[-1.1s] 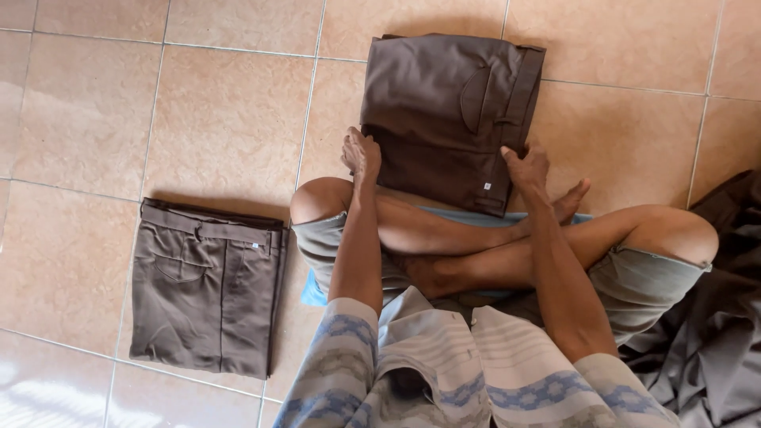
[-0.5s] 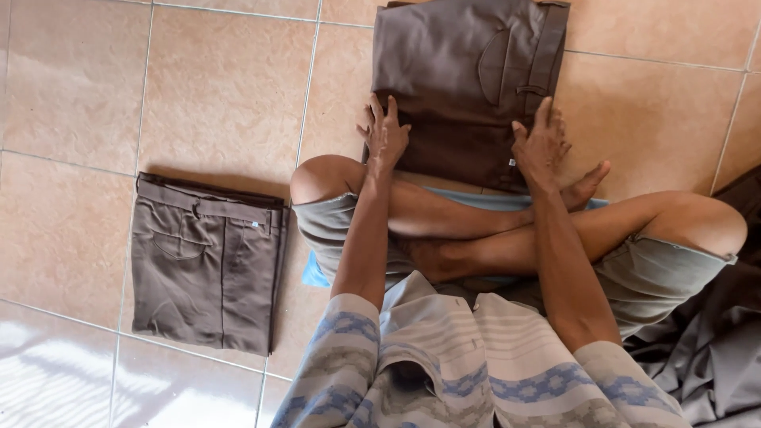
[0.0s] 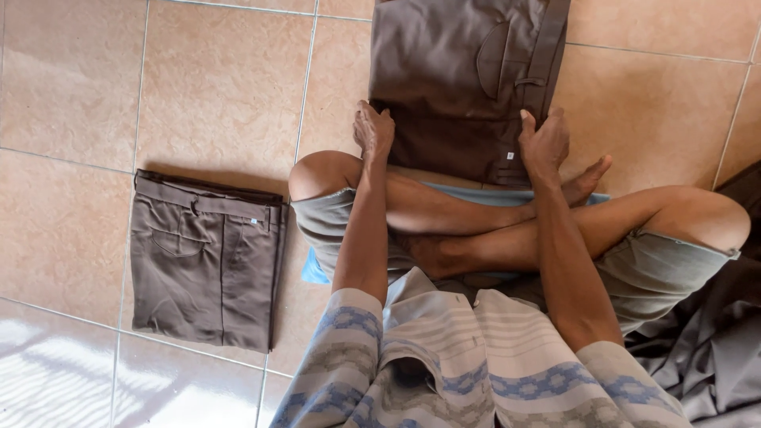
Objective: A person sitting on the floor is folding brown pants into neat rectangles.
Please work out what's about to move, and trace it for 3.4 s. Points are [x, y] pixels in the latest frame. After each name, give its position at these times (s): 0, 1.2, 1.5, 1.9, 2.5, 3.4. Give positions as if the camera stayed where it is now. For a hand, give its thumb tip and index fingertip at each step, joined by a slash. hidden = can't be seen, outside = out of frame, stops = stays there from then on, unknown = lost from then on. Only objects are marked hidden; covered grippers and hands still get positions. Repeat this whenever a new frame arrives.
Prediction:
folded brown pants: [466, 86] [466, 97] [467, 95] [474, 99] [439, 91] [202, 321]
left hand: [387, 113]/[369, 109] [392, 106]/[369, 112] [394, 104]/[368, 109] [401, 108]/[375, 105] [350, 109]/[343, 108] [172, 402]/[174, 399]
right hand: [522, 114]/[549, 113] [527, 113]/[550, 123] [526, 110]/[553, 120] [530, 111]/[555, 110] [525, 82]/[528, 79] [244, 252]/[255, 247]

